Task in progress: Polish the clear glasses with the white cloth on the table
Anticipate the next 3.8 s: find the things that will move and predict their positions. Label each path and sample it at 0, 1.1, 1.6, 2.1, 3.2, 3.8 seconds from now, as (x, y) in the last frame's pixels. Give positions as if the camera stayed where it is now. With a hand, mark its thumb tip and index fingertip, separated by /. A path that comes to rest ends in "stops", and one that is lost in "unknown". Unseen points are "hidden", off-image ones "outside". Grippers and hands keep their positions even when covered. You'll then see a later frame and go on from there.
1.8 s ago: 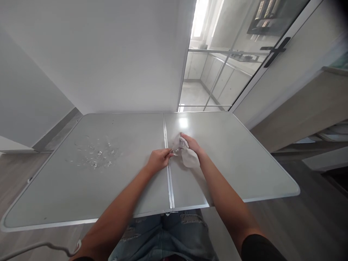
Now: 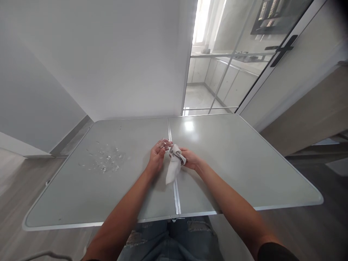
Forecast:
white cloth: (174, 164) (174, 163) (170, 161) (168, 156) hidden (177, 168)

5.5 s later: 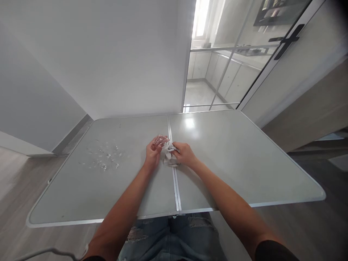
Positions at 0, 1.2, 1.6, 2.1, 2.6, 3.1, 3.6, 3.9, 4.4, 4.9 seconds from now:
white cloth: (170, 154) (181, 144) (171, 145) (170, 148) (169, 150) (171, 149) (170, 151) (170, 152) (170, 150) (169, 153)
clear stemmed glass: (164, 144) (167, 152) (157, 149) (157, 147) stops
left hand: (161, 146)/(164, 138) (179, 151)/(176, 149) (169, 145)/(165, 143) (166, 143)/(163, 143) stops
right hand: (171, 152)/(172, 153) (190, 136)/(186, 139) (177, 142)/(177, 140) (173, 151)/(172, 144) (172, 154)/(171, 145) (173, 152)/(173, 145) (173, 154)/(171, 146) stops

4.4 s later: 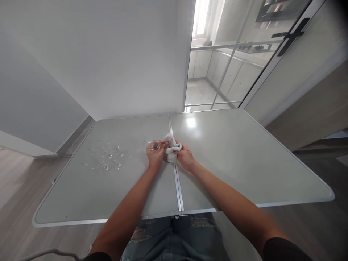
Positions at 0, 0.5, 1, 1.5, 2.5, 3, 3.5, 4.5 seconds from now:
white cloth: (172, 150) (170, 153) (169, 154) (176, 150) (180, 136) (184, 148) (170, 146) (183, 166)
clear stemmed glass: (158, 146) (158, 145) (155, 145) (161, 148) (175, 142) (184, 153) (167, 141) (177, 139)
left hand: (168, 143)/(164, 144) (167, 142)/(163, 144) (165, 141)/(162, 143) (172, 147)/(168, 146) (173, 149)/(173, 152) (178, 159)/(176, 160) (170, 145)/(169, 151) (176, 147)/(177, 142)
right hand: (173, 153)/(172, 146) (173, 154)/(171, 146) (170, 154)/(167, 144) (175, 141)/(170, 145) (182, 139)/(177, 133) (183, 140)/(179, 146) (168, 151)/(169, 136) (171, 152)/(169, 152)

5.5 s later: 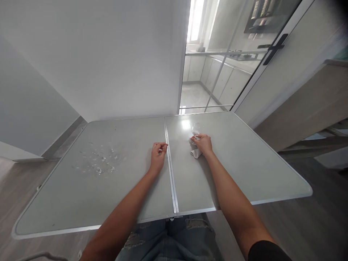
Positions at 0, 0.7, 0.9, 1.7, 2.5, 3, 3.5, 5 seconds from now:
white cloth: (195, 148) (211, 164) (190, 167) (177, 157) (182, 157) (172, 148) (178, 136) (170, 145)
clear stemmed glass: (108, 165) (108, 165) (108, 165) (107, 164) (170, 149) (158, 143) (162, 147) (165, 151)
left hand: (166, 145)/(169, 146) (161, 150)/(163, 157) (144, 163)/(145, 170) (115, 165)/(110, 167) (177, 153)/(173, 153) (166, 148)/(163, 146) (162, 154)/(159, 141) (163, 156)/(161, 152)
right hand: (192, 138)/(193, 138) (196, 157)/(199, 155) (183, 153)/(191, 157) (180, 142)/(180, 144) (181, 137)/(175, 141) (180, 138)/(173, 141) (179, 141)/(179, 143) (171, 150)/(168, 136)

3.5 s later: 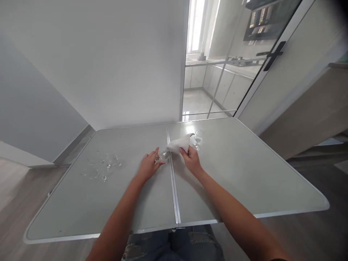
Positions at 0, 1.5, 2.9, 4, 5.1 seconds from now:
white cloth: (179, 144) (171, 153) (175, 157) (175, 156) (172, 155)
clear stemmed glass: (164, 155) (166, 159) (170, 160) stops
left hand: (164, 162)/(161, 149) (165, 164)/(163, 160) (165, 165)/(164, 162) stops
right hand: (180, 149)/(181, 151) (172, 158)/(169, 144) (179, 152)/(174, 143) stops

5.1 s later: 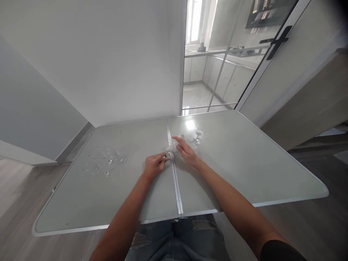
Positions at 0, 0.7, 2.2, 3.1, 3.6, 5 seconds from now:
white cloth: (173, 149) (174, 154) (171, 156) (177, 144) (172, 151) (174, 148)
clear stemmed glass: (170, 152) (172, 157) (176, 164) (168, 149) (175, 157) (176, 154)
left hand: (167, 158)/(166, 156) (168, 161)/(167, 158) (173, 168)/(170, 171) (162, 152)/(163, 158) (171, 162)/(170, 161) (170, 160)/(170, 161)
right hand: (178, 146)/(173, 138) (175, 150)/(169, 145) (178, 152)/(169, 146) (171, 157)/(165, 145) (177, 146)/(170, 148) (179, 144)/(172, 143)

